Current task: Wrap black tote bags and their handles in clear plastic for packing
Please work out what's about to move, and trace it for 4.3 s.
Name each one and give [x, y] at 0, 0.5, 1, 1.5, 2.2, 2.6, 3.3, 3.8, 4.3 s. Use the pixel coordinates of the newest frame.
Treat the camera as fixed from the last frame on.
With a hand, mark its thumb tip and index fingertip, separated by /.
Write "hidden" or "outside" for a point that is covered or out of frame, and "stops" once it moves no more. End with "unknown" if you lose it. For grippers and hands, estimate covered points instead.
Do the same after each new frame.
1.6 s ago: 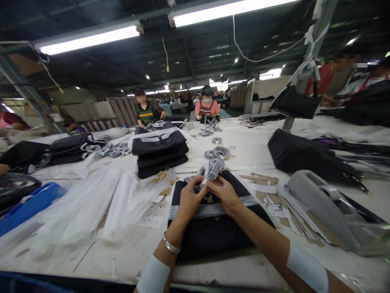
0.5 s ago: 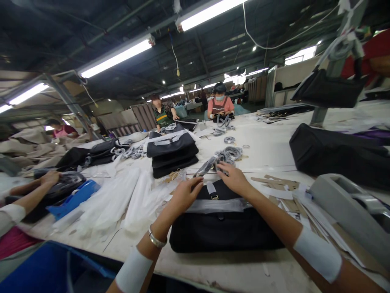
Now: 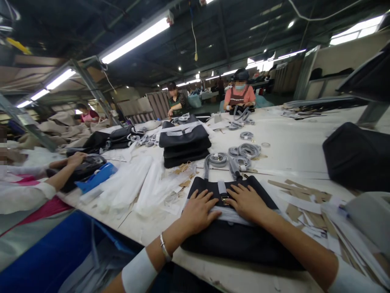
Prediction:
black tote bag with plastic band: [238, 221] [229, 224] [231, 219] stops
paper hang tag with string: hidden hidden [187, 172] [195, 161] [206, 165] [226, 185] [221, 186] [219, 186] [219, 180]
left hand: [221, 213]/[219, 200] [207, 201]/[210, 193] [185, 164]/[184, 165] [184, 146]/[184, 150] [211, 153]/[210, 156] [214, 150]/[214, 153] [209, 165]/[209, 166] [215, 174]/[216, 170] [199, 161]/[200, 160]
right hand: [227, 200]/[226, 190] [202, 169]/[200, 166] [207, 172]/[204, 169] [209, 169]/[206, 167] [204, 174]/[208, 156] [220, 160]/[216, 163] [218, 168]/[215, 169] [214, 168]/[211, 171] [215, 167]/[213, 166]

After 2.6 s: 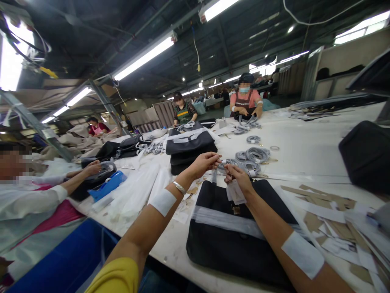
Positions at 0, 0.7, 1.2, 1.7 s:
paper hang tag with string: [235, 191] [230, 192] [228, 193] [227, 186]
left hand: [221, 155]/[221, 158] [216, 171]/[217, 172] [223, 179]/[224, 176] [206, 167]/[207, 166]
right hand: [228, 165]/[224, 168] [226, 174]/[223, 175] [222, 174]/[219, 176] [223, 172]/[221, 171]

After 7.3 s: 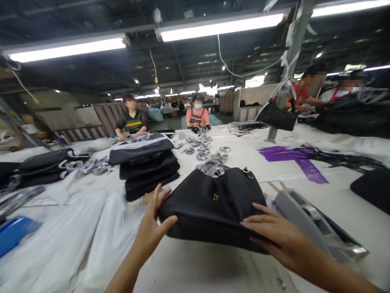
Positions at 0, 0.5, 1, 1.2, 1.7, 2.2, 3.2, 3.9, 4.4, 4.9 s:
black tote bag with gold clasp: [213, 208] [218, 228] [216, 239] [217, 237] [223, 244] [224, 249] [218, 252] [221, 253] [225, 251] [225, 248]
left hand: [176, 213]/[159, 185] [175, 241]/[164, 218] [158, 234]/[163, 219] [180, 217]/[178, 199] [247, 205]/[245, 197] [249, 184]/[246, 185] [240, 198]/[238, 190] [249, 233]/[246, 218] [251, 232]/[245, 214] [257, 230]/[252, 220]
right hand: [255, 238]/[241, 228] [257, 250]/[259, 220] [265, 269]/[265, 239] [267, 268]/[262, 233] [268, 281]/[266, 245] [281, 238]/[266, 236] [260, 199]/[251, 191] [270, 225]/[256, 213] [266, 255]/[261, 219] [263, 250]/[258, 218]

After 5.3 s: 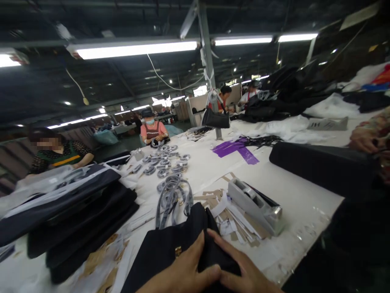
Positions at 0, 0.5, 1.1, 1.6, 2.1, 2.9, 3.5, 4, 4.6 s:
black tote bag with gold clasp: [180, 256] [176, 256] [161, 248] [143, 292] outside outside outside [136, 284] [148, 291]
right hand: [219, 272]/[210, 231] [228, 273]/[215, 234] [172, 263]/[168, 238] outside/[109, 273] outside outside outside outside/[125, 278] outside

